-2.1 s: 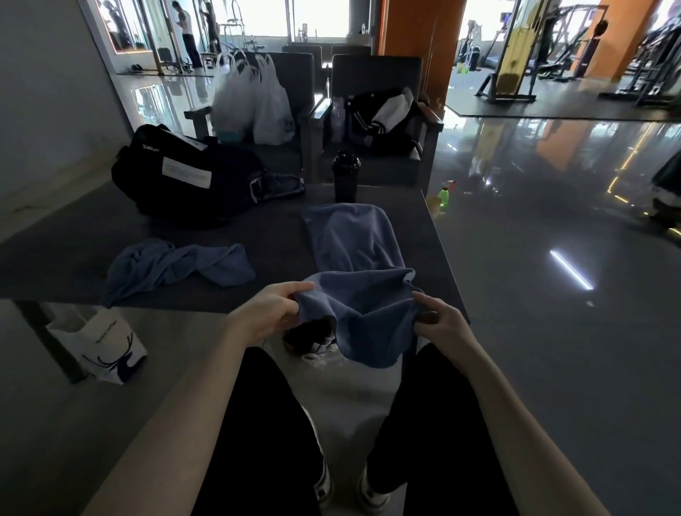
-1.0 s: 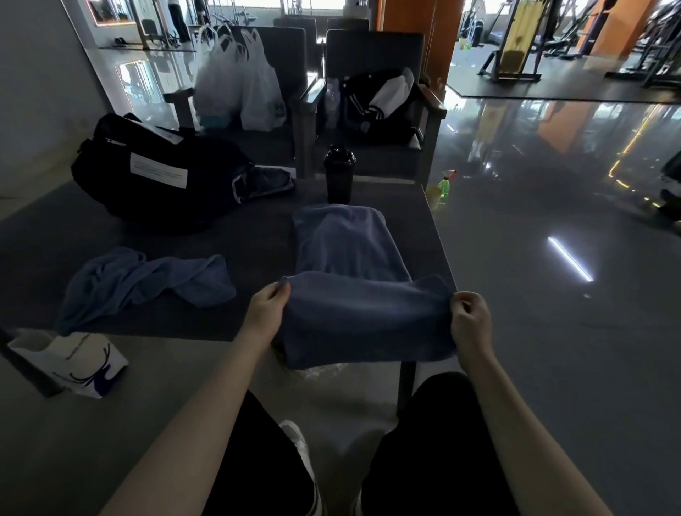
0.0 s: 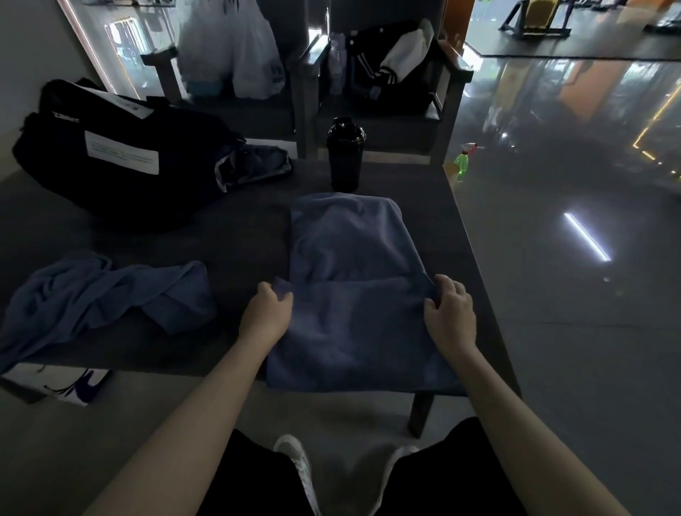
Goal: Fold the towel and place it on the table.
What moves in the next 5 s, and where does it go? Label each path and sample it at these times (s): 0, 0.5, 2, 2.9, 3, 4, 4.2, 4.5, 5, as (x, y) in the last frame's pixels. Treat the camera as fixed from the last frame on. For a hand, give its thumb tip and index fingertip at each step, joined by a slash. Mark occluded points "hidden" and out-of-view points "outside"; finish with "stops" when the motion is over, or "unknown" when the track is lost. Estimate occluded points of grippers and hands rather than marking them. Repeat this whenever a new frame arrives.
blue Yoga Fitness towel: (356, 296) (357, 299) (361, 311) (360, 285) (360, 287) (364, 330) (365, 332) stops
left hand: (287, 288)/(274, 293) (307, 347)/(285, 349) (307, 246)/(296, 244) (303, 199)/(301, 201) (300, 197)/(299, 196) (303, 283)/(294, 262) (301, 294)/(308, 275) (309, 293)/(296, 281) (279, 339)/(280, 342)
right hand: (433, 299)/(438, 277) (435, 332)/(439, 310) (416, 243)/(416, 243) (422, 202)/(421, 186) (425, 203)/(431, 181) (429, 287)/(426, 294) (432, 295)/(437, 303) (432, 294)/(434, 307) (467, 343)/(446, 330)

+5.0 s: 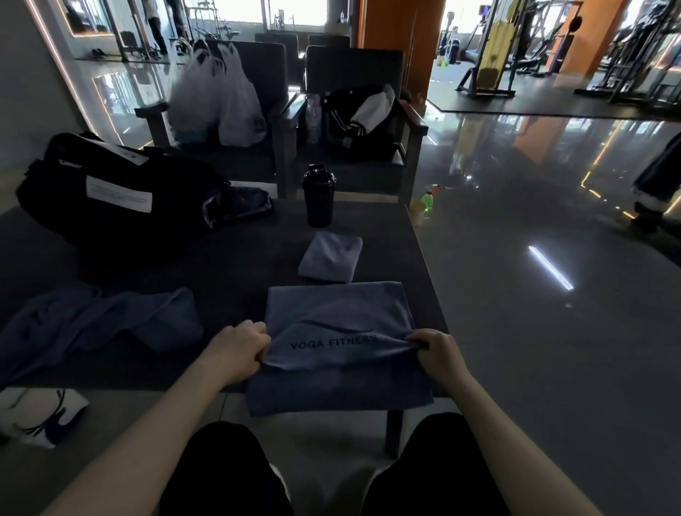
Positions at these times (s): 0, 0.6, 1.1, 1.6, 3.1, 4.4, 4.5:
blue Yoga Fitness towel: (338, 347) (337, 347) (339, 350) (326, 319) (323, 349) (336, 341) (336, 343)
left hand: (260, 352)/(261, 354) (272, 319)/(263, 330) (286, 302)/(281, 290) (260, 264)/(266, 268) (293, 340)/(278, 317) (283, 355)/(286, 340) (282, 357)/(286, 346)
right hand: (424, 350)/(407, 341) (399, 324)/(398, 317) (391, 298)/(397, 276) (401, 272)/(394, 268) (344, 340)/(354, 312) (342, 429)/(327, 372) (333, 440)/(320, 384)

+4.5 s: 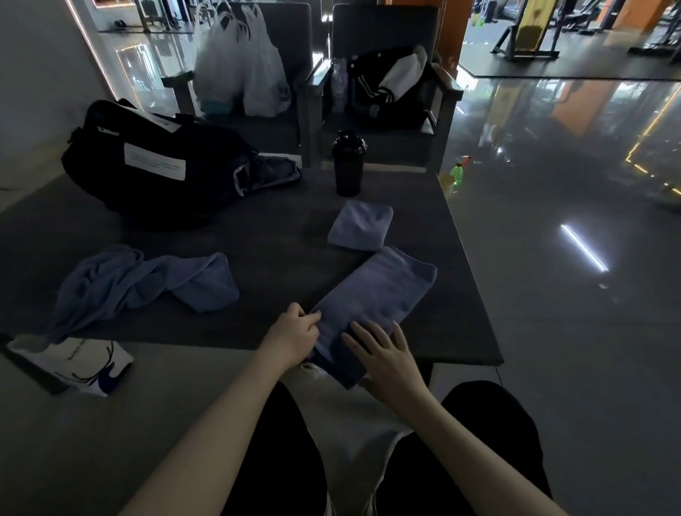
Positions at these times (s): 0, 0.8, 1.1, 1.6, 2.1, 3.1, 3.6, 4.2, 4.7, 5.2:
blue Yoga Fitness towel: (368, 309) (387, 302) (395, 295) (391, 290) (392, 291) (385, 262) (364, 212) (361, 221) (356, 216) (358, 204)
left hand: (315, 320)/(318, 311) (356, 320)/(351, 323) (367, 286)/(364, 300) (368, 281)/(358, 280) (372, 283)/(376, 264) (363, 243)/(352, 239) (346, 192)/(339, 181) (336, 213)/(335, 208) (320, 240)/(317, 230) (322, 241)/(315, 228)
right hand: (364, 399)/(352, 347) (408, 311)/(406, 320) (418, 301)/(417, 297) (419, 273)/(423, 271) (417, 279)/(422, 269) (411, 261)/(412, 242) (387, 205)/(392, 199) (362, 223)/(367, 211) (345, 226)/(354, 207) (347, 213)/(355, 196)

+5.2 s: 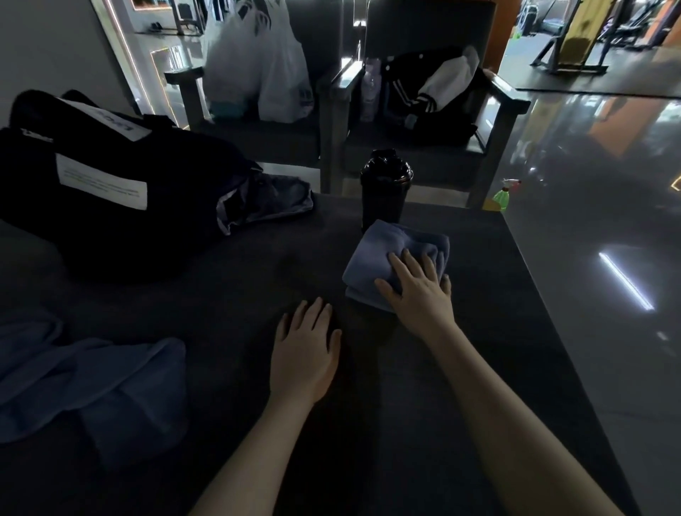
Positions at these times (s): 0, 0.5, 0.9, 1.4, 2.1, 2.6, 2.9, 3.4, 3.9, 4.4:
blue gym towel: (87, 383) (87, 383) (23, 391) (185, 385) (235, 405) (247, 445) (277, 448) (330, 457) (345, 491) (355, 466)
left hand: (337, 323)/(327, 297) (316, 369)/(317, 339) (154, 386)/(118, 343) (270, 412)/(258, 367) (248, 439)/(210, 383) (288, 487)/(297, 493) (279, 491)/(307, 494) (159, 447)/(178, 440) (276, 417)/(296, 402) (270, 412)/(281, 393)
right hand: (377, 278)/(392, 249) (376, 389)/(384, 357) (351, 424)/(369, 379) (359, 425)/(368, 383) (377, 442)/(374, 423) (430, 447)/(414, 418) (331, 498)/(325, 486) (521, 485)/(515, 473) (356, 457)/(356, 458) (440, 450)/(420, 384)

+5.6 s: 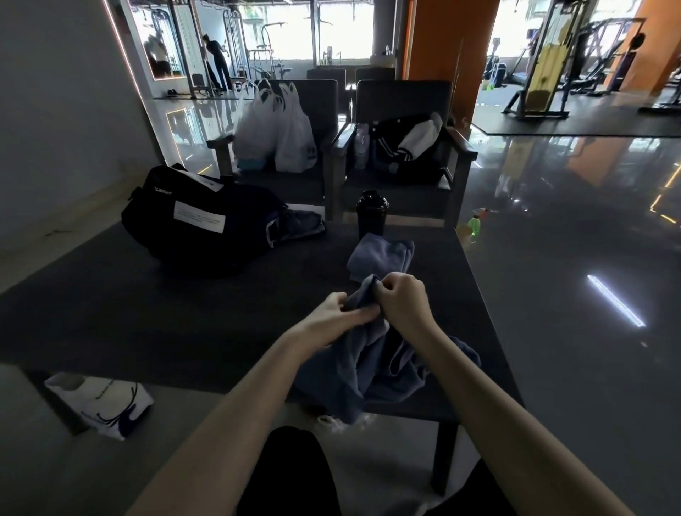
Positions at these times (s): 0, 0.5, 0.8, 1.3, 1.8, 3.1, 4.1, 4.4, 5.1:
blue gym towel: (367, 360) (370, 334) (373, 331) (379, 310) (383, 309) (393, 352) (387, 375) (382, 391) (379, 422)
left hand: (380, 308)/(368, 313) (332, 288)/(332, 294) (316, 329)/(314, 325) (308, 241)/(306, 233) (327, 237)/(318, 230) (371, 351)/(366, 339) (328, 443)/(318, 435) (313, 428)/(298, 426) (268, 466)/(294, 448)
right hand: (375, 279)/(385, 301) (415, 265)/(424, 287) (451, 251)/(456, 275) (457, 246)/(450, 252) (434, 238)/(433, 240) (441, 361)/(436, 365) (467, 413)/(474, 404) (463, 469)/(459, 427) outside/(457, 477)

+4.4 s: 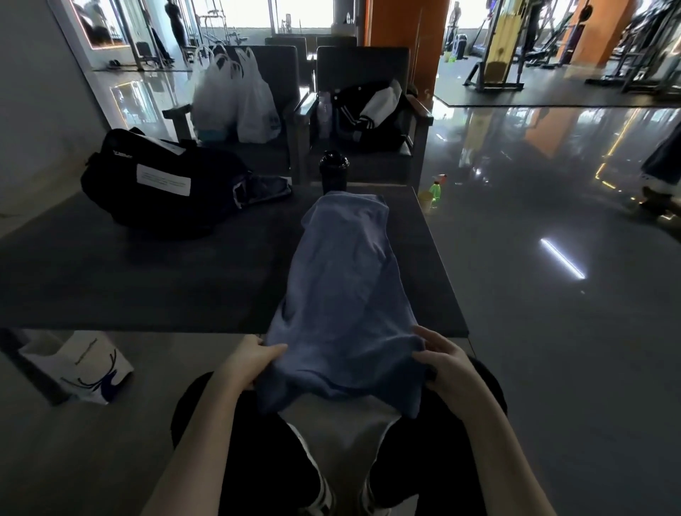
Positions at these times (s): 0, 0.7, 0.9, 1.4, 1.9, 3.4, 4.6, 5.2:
blue gym towel: (344, 309) (340, 324) (338, 311) (340, 272) (341, 262) (346, 264) stops
left hand: (287, 344)/(274, 348) (250, 369)/(271, 352) (256, 352)/(264, 333) (249, 286)/(250, 295) (268, 252)/(267, 255) (303, 277)/(294, 276) (297, 213)/(300, 211) (282, 207)/(288, 194)
right hand: (409, 356)/(407, 327) (421, 387)/(402, 356) (403, 377)/(403, 335) (444, 292)/(439, 300) (416, 248)/(412, 255) (381, 287)/(388, 278) (389, 204)/(385, 205) (399, 223)/(407, 226)

